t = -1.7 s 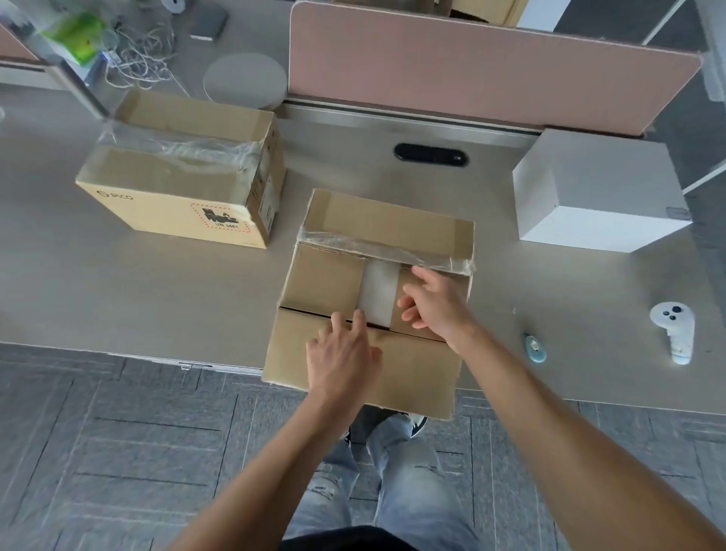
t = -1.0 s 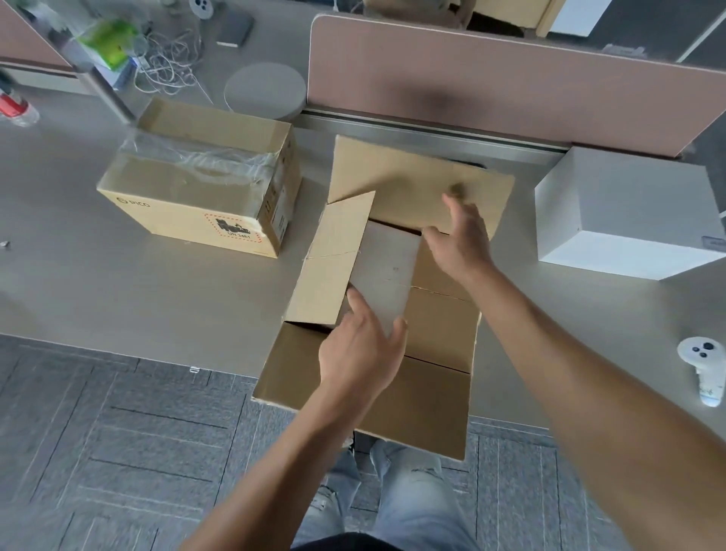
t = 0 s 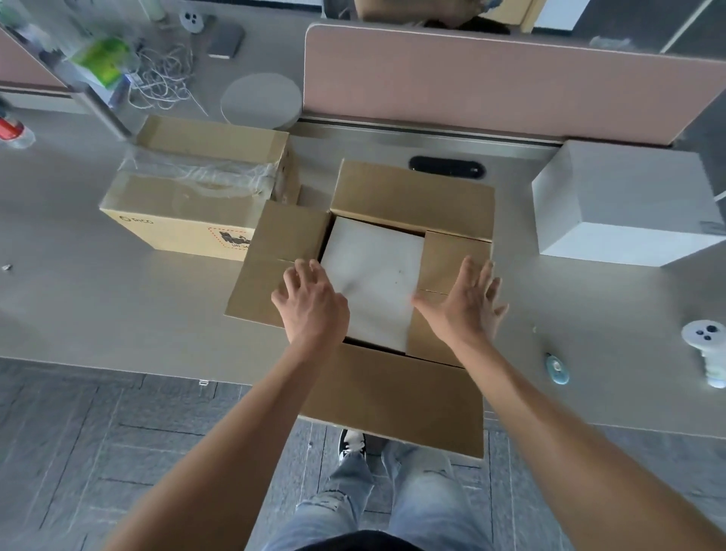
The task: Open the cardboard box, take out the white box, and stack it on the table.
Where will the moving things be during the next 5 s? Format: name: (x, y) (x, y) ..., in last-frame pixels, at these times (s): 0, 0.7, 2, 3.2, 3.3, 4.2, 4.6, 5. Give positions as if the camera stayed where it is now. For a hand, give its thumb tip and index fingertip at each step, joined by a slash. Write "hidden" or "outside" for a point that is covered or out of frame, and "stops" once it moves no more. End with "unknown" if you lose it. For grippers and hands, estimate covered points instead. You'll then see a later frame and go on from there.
brown cardboard box: (386, 304) (406, 309) (415, 311) (400, 312) stops
white box with blue handwriting: (374, 282) (374, 282) (418, 302) (569, 236) (639, 223) outside (711, 155) (693, 157)
left hand: (331, 293)/(310, 265) (369, 315)/(338, 288) (373, 309)/(341, 309) (459, 202)/(447, 173) (521, 184)/(505, 155) outside (680, 157)/(658, 133) (634, 164)/(626, 169)
right hand: (414, 296)/(474, 257) (453, 298)/(466, 270) (488, 322)/(491, 333) (697, 257)/(678, 235) outside outside outside outside

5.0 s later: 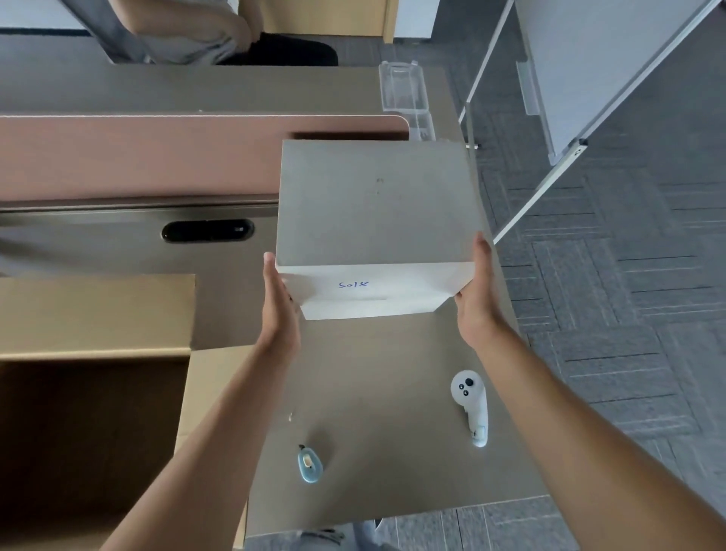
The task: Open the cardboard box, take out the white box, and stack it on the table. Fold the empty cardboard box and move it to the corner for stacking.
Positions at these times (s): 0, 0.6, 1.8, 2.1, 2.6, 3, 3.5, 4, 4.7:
brown cardboard box: (96, 415) (96, 415) (96, 415) (113, 405) (132, 407) (152, 401) (152, 399) (143, 379) (149, 371)
left hand: (272, 251)/(300, 244) (281, 249)/(308, 249) (186, 474)/(224, 465) (67, 548)/(111, 532) outside outside outside outside (23, 536)/(2, 483)
right hand: (476, 231)/(460, 233) (472, 229)/(451, 228) (312, 447)/(298, 461) (237, 456)/(242, 460) (77, 476)/(101, 462) (52, 485)/(83, 465) (71, 544)/(120, 496) outside/(162, 536) (130, 471)/(165, 448)

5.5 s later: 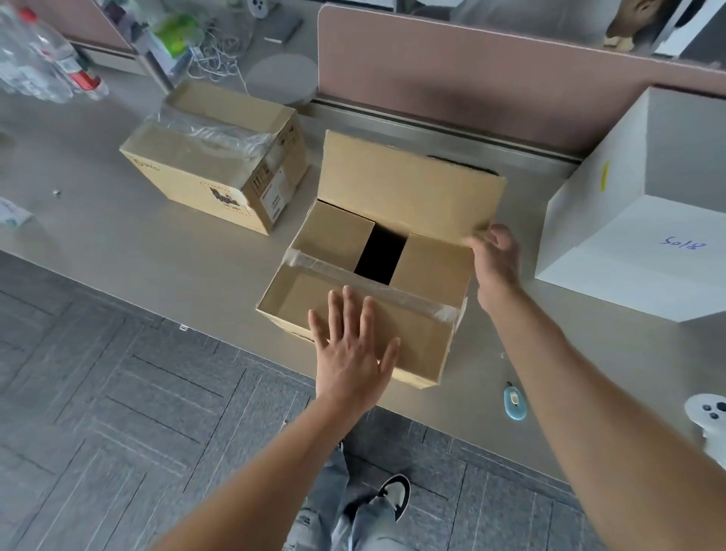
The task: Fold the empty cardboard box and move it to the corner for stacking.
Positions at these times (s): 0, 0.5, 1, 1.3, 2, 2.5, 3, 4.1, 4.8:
brown cardboard box: (374, 273) (365, 288) (363, 286) (355, 278) (346, 275) (348, 277) (348, 272) (354, 270) (347, 268)
left hand: (394, 336)/(364, 296) (396, 335)/(364, 293) (393, 310)/(365, 255) (390, 306)/(364, 262) (309, 239)/(301, 261) (303, 236)/(300, 254) (355, 259)/(347, 223) (308, 236)/(295, 263) (370, 266)/(364, 229)
right hand: (462, 238)/(475, 229) (441, 307)/(447, 272) (438, 298)/(447, 276) (461, 289)/(453, 313) (455, 283)/(453, 320) (463, 285)/(450, 328) (414, 272)/(446, 247) (464, 280)/(453, 322) (407, 266)/(429, 241)

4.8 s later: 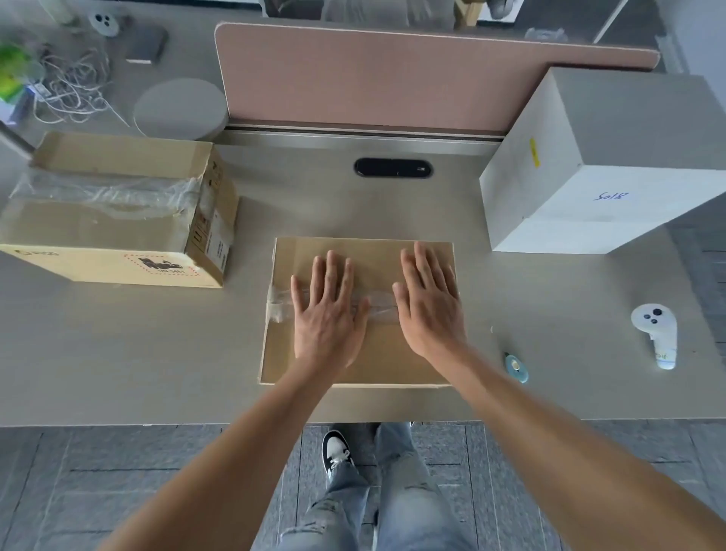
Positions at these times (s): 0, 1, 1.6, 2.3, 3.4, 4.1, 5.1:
brown cardboard box: (363, 312) (366, 312) (364, 312) (589, 321) outside outside outside
left hand: (365, 295)/(344, 259) (283, 287)/(282, 305) (281, 282)/(288, 316) (503, 223)/(484, 252) outside outside outside
right hand: (400, 283)/(411, 251) (453, 283)/(444, 326) (456, 282)/(447, 321) outside/(695, 348) outside outside outside

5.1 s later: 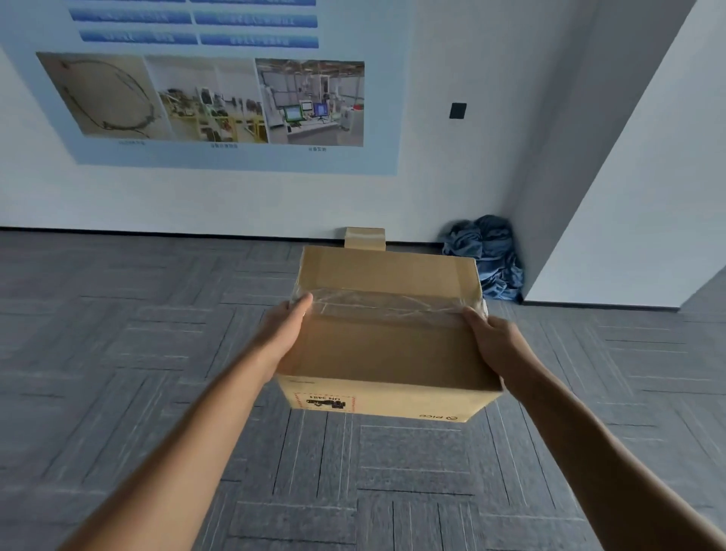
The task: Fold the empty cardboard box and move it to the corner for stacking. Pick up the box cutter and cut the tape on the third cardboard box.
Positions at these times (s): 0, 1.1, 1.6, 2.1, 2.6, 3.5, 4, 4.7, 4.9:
brown cardboard box: (389, 332) (348, 111) (355, 126) (363, 178) (360, 201) (360, 210) (381, 157) stops
left hand: (310, 292)/(312, 307) (327, 158)/(326, 172) (334, 159)/(335, 172) (345, 191)/(345, 203) (347, 211)/(344, 217) (347, 219)/(343, 222) (354, 210)/(348, 208) (437, 62)/(436, 70) (460, 54)/(459, 64)
right hand: (464, 303)/(460, 333) (387, 159)/(385, 169) (387, 162)/(384, 171) (387, 193)/(384, 200) (381, 215)/(383, 220) (381, 221)/(381, 223) (382, 210)/(386, 213) (453, 77)/(448, 81) (477, 69)/(472, 75)

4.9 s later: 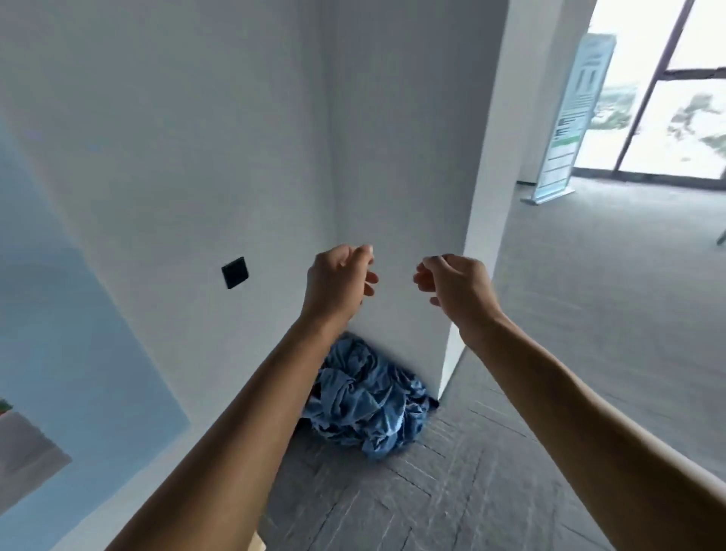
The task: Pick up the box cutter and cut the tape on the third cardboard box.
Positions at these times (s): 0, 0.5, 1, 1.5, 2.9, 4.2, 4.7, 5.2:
left hand: (365, 249)/(375, 269) outside unknown
right hand: (428, 265)/(416, 279) outside unknown

